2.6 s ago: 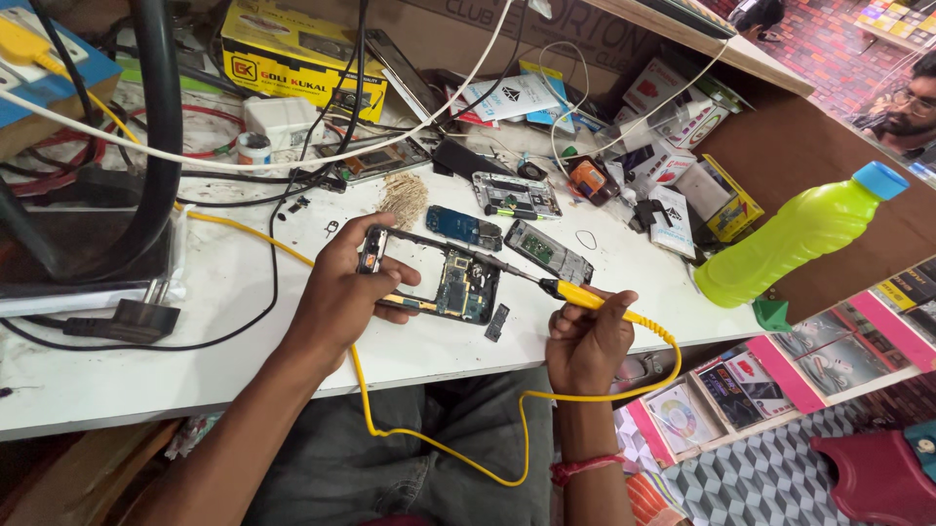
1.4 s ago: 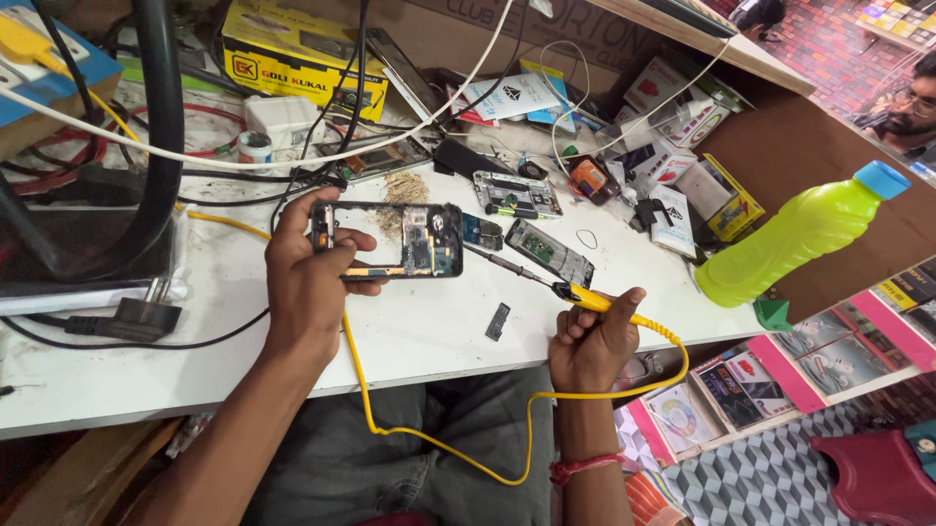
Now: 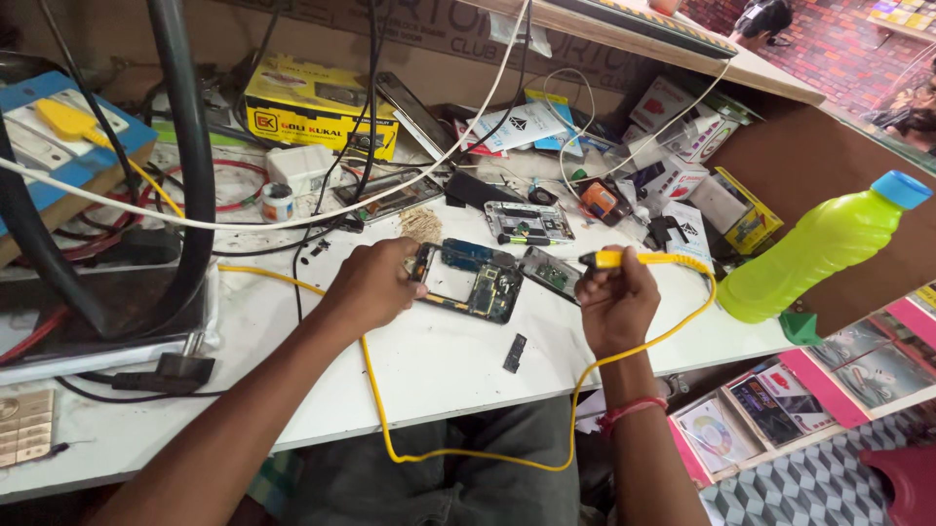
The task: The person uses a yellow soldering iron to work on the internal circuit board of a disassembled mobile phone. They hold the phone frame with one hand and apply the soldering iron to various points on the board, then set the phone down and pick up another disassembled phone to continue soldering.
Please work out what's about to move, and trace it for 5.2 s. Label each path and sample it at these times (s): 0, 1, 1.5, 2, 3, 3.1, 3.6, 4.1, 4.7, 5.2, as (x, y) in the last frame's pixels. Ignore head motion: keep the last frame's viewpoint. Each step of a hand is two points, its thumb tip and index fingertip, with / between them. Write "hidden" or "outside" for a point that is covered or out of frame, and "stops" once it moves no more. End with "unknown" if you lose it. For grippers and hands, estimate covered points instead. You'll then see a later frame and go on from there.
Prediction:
yellow soldering iron: (605, 259) (605, 260) (606, 258) (607, 259) (602, 265) (600, 266) (612, 273) (643, 274) (699, 269) (754, 280)
black hollow phone frame: (465, 283) (477, 263) (473, 261) (475, 261) (471, 260) (471, 261) (465, 255) (461, 275) stops
left hand: (422, 291)/(416, 249) (438, 284)/(428, 227) (437, 284)/(436, 231) (434, 281)/(437, 224) (425, 279)/(435, 220) (424, 279)/(434, 220) (422, 275)/(425, 223) (420, 269)/(414, 251) stops
right hand: (635, 251)/(610, 254) (627, 250)/(609, 253) (633, 248)/(612, 252) (637, 252)/(617, 251) (626, 261)/(606, 261) (624, 259)/(607, 273) (638, 273)/(617, 275) (660, 283)/(650, 283) (713, 289)/(700, 277) (773, 302)/(744, 294)

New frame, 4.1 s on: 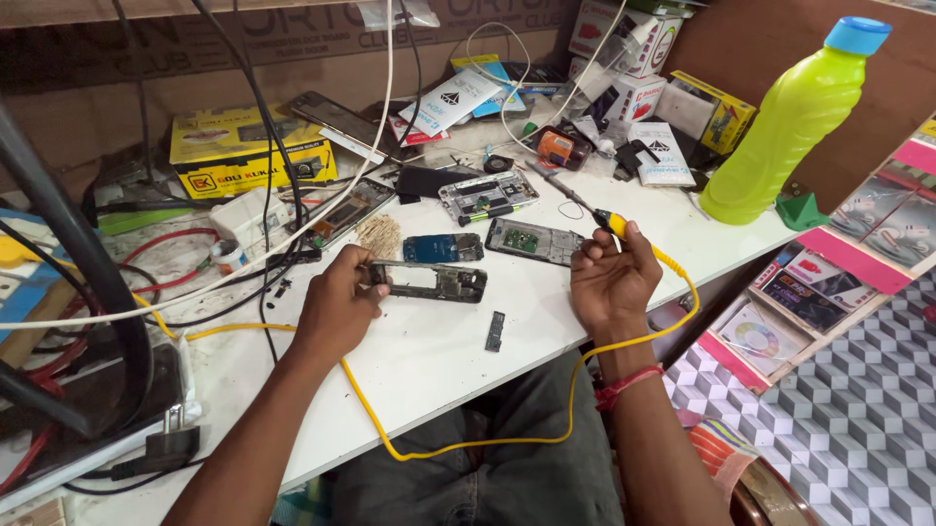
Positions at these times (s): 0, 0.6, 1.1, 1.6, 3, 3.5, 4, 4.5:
yellow soldering iron: (611, 222) (655, 203) (706, 201) (593, 236) (604, 251) (581, 272) (591, 258) (614, 287)
black hollow phone frame: (427, 282) (427, 283) (427, 278) (424, 269) (425, 265) (376, 260) (333, 284) (333, 284)
phone chassis with green circuit board: (534, 243) (534, 243) (534, 243) (534, 243) (534, 243) (508, 271) (506, 296) (504, 298)
blue phone circuit board: (442, 248) (442, 248) (442, 248) (442, 248) (442, 248) (425, 247) (403, 258) (403, 258)
left hand: (387, 288)/(375, 273) (386, 290)/(373, 274) (388, 286)/(374, 274) (385, 284)/(370, 266) (388, 278)/(370, 258) (337, 256)/(321, 242) (441, 308)/(439, 256) (446, 321)/(475, 267)
right hand: (632, 225)/(621, 228) (676, 220)/(659, 211) (734, 217)/(697, 220) (607, 229)/(607, 239) (625, 238)/(618, 249) (598, 262)/(593, 269) (611, 244)/(601, 249) (636, 259)/(618, 277)

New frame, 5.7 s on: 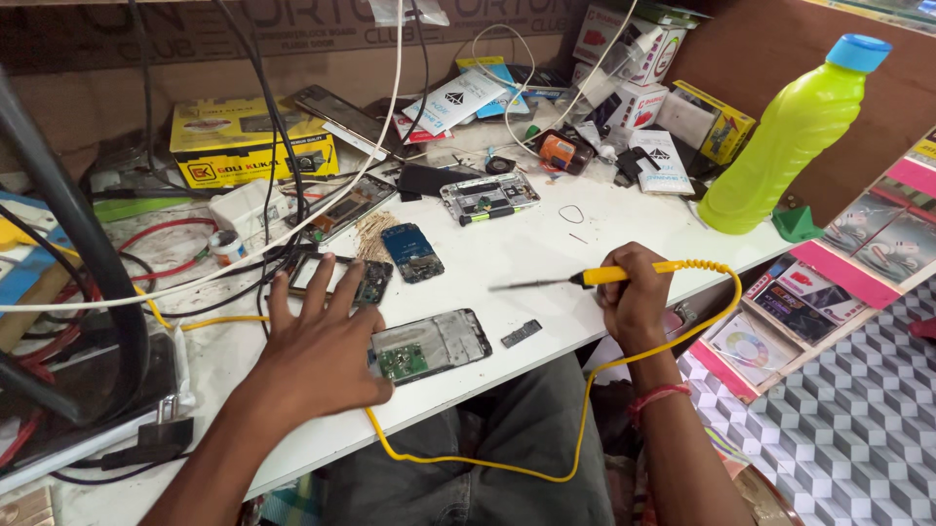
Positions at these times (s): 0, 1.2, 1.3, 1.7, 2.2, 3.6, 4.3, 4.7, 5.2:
yellow soldering iron: (600, 276) (621, 258) (618, 245) (593, 270) (561, 276) (560, 282) stops
phone chassis with green circuit board: (427, 346) (455, 354) (461, 346) (478, 340) stops
left hand: (375, 396)/(374, 325) (417, 401)/(407, 328) (435, 398)/(413, 328) (450, 388)/(429, 323) (449, 388)/(439, 332) (439, 380)/(434, 339) (439, 378)/(431, 339) (438, 379)/(437, 350) (437, 378)/(437, 351)
right hand: (623, 257)/(614, 272) (690, 243)/(629, 246) (682, 248)/(626, 240) (620, 257)/(593, 259) (576, 257)/(561, 266) (577, 266)/(558, 271) stops

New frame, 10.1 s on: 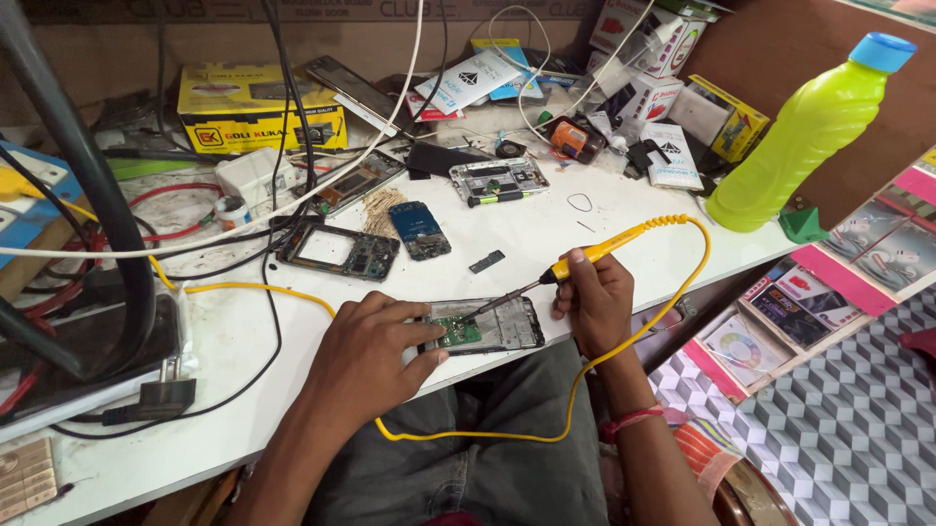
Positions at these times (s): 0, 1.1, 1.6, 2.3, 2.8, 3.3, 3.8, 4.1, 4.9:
left hand: (441, 356)/(436, 335) (439, 352)/(436, 334) (439, 352)/(437, 334) (439, 352)/(437, 333) (440, 352)/(435, 334) (440, 353)/(436, 334) (440, 352)/(435, 333) (439, 353)/(434, 334) (441, 354)/(431, 314)

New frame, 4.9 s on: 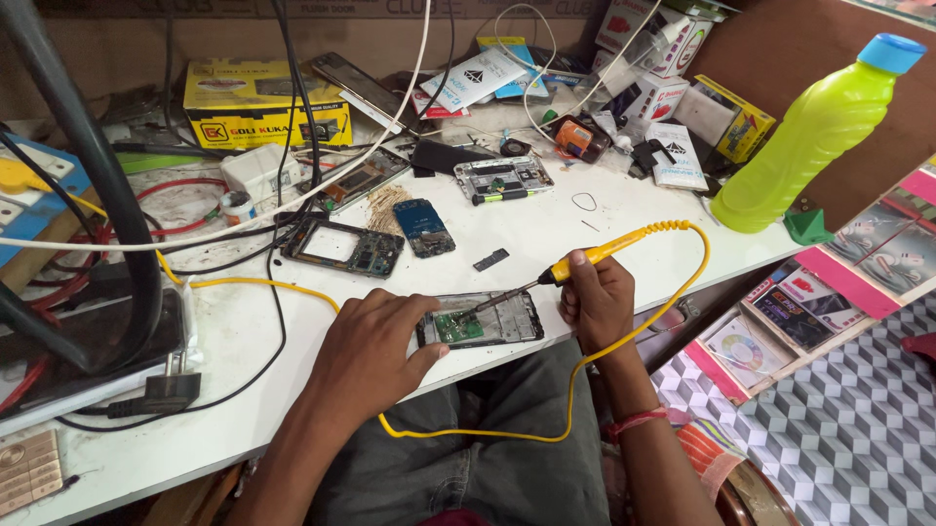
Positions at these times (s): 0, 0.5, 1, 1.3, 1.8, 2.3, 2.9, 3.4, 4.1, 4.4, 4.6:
left hand: (444, 352)/(434, 312) (444, 352)/(439, 300) (442, 352)/(434, 325) stops

